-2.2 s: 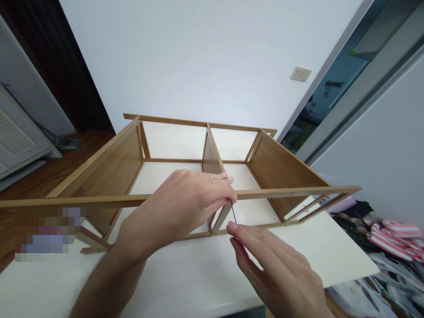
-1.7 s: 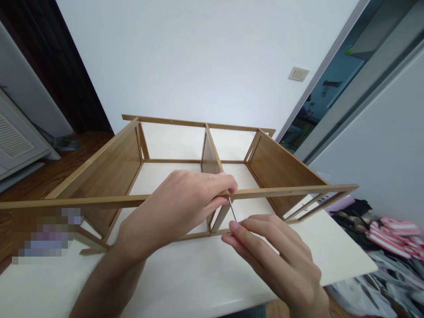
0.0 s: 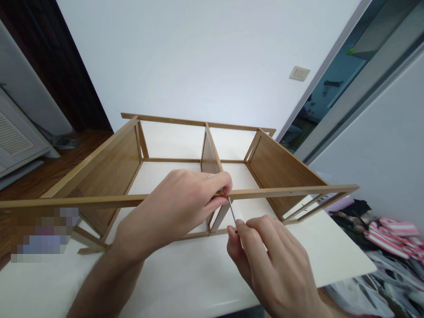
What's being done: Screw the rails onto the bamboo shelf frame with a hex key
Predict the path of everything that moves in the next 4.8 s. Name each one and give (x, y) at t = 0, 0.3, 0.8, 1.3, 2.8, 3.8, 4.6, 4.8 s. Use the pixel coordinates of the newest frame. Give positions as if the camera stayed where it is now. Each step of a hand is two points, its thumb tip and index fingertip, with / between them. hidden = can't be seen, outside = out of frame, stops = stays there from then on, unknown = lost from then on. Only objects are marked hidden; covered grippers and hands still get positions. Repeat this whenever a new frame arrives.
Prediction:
left hand: (222, 195)/(219, 200) (224, 196)/(219, 199) (222, 194)/(220, 201) (222, 195)/(218, 202) (220, 193)/(216, 201) (223, 198)/(228, 202) (223, 196)/(229, 191) (223, 196)/(225, 195)
right hand: (234, 227)/(234, 241) (238, 227)/(228, 220) (239, 232)/(225, 235) (238, 230)/(236, 227) (233, 224)/(244, 249) (227, 234)/(227, 239) (226, 227)/(228, 227) (226, 227)/(225, 226)

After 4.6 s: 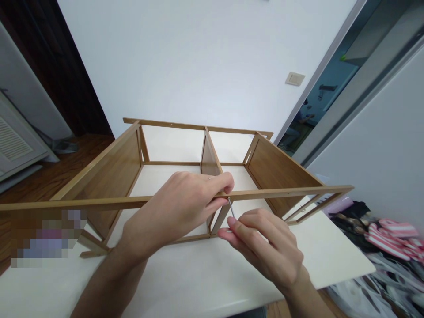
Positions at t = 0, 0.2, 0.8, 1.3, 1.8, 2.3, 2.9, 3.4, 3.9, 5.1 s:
left hand: (223, 197)/(229, 192) (223, 197)/(225, 196) (225, 196)/(221, 201) (224, 196)/(226, 197) (223, 196)/(230, 192) (223, 197)/(228, 192) stops
right hand: (226, 227)/(228, 227) (227, 227)/(225, 226) (236, 222)/(223, 207) (239, 230)/(228, 226) (244, 235)/(226, 227) (249, 229)/(233, 223) (241, 227)/(229, 224) (244, 247)/(244, 240) (233, 223)/(246, 241) (231, 223)/(239, 254)

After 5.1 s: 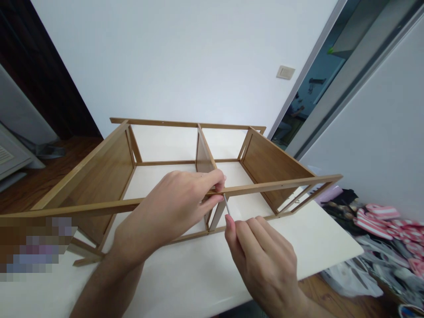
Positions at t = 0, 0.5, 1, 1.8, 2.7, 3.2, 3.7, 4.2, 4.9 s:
silver hex key: (227, 207) (226, 204) (227, 206) (228, 209) (296, 251) (327, 224) (305, 202) (309, 200) hidden
left hand: (218, 193)/(223, 185) (217, 193)/(223, 186) (216, 192)/(223, 187) (220, 192)/(227, 187) (226, 192)/(225, 184) (280, 259)/(281, 261) (257, 243)/(264, 238) (252, 236)/(256, 228) (251, 235)/(256, 230)
right hand: (227, 219)/(236, 249) (231, 217)/(220, 238) (230, 219)/(222, 236) (231, 221)/(223, 235) (300, 262)/(291, 260) (333, 229)/(320, 229) (308, 202)/(304, 201) (309, 202)/(306, 199) (295, 200)/(298, 196)

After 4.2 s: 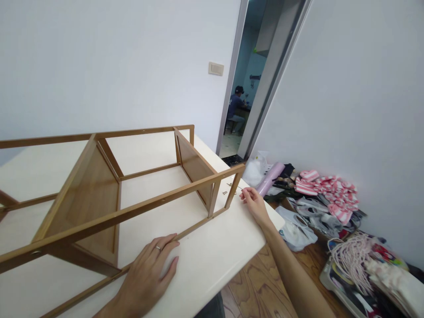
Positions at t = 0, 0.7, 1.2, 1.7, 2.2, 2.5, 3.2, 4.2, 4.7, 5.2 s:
silver hex key: (240, 189) hidden hidden hidden hidden hidden hidden (243, 154) (243, 163) (242, 175)
right hand: (239, 191)/(239, 188) (231, 191)/(235, 187) (232, 192)/(236, 191) (232, 193)/(235, 190) (231, 193)/(234, 188) (229, 192)/(233, 187) (232, 184)/(235, 186) (247, 155)/(244, 167) (256, 163)/(253, 170) (237, 181)/(235, 190)

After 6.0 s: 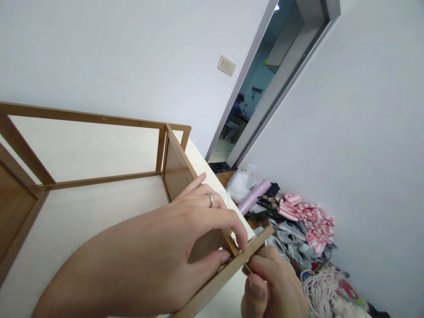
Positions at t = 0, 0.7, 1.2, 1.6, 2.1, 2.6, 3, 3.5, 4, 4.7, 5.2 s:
silver hex key: (266, 249) (265, 255) (264, 251) (264, 250) (265, 249) (288, 272) (247, 294) (245, 304) outside (254, 283) (249, 274)
small dark screw: (248, 269) (245, 269) (244, 268) (243, 267) (242, 267) (240, 266) (240, 266) (240, 266) (240, 266) (240, 266) (240, 262)
left hand: (221, 250)/(240, 256) (221, 251)/(238, 252) (219, 243)/(235, 246) (221, 244)/(236, 248) (223, 243)/(249, 261) (234, 262)/(250, 265) (231, 262)/(249, 264) (219, 224)/(233, 216) (231, 276)/(237, 247) (243, 275)/(239, 248) (241, 272)/(238, 249)
right hand: (252, 275)/(236, 264) (253, 271)/(240, 272) (252, 269)/(238, 267) unknown

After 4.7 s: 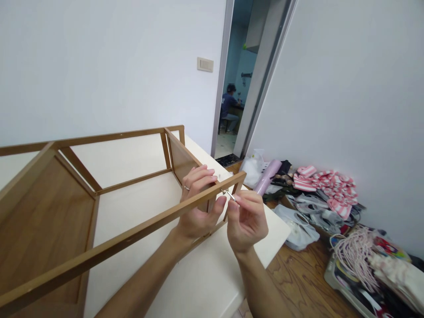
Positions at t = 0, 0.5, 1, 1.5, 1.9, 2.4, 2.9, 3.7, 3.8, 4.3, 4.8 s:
silver hex key: (232, 197) (231, 197) (229, 197) (229, 198) (229, 197) (227, 197) (224, 198) (216, 210) (216, 210) (221, 198) (225, 194)
left hand: (225, 195)/(218, 179) (222, 192)/(217, 179) (221, 192)/(218, 181) (221, 194)/(221, 183) (219, 192)/(220, 183) (219, 191)/(220, 183) (219, 192)/(219, 184) (215, 193)/(216, 181) stops
right hand: (231, 200)/(234, 200) (230, 201)/(232, 202) (229, 200)/(230, 201) (229, 201)/(231, 201) (228, 201)/(230, 201) (228, 206)/(226, 204) (225, 204)/(223, 196) (219, 207)/(221, 194) (216, 211)/(220, 194) (224, 197)/(223, 197) (231, 188)/(240, 170)

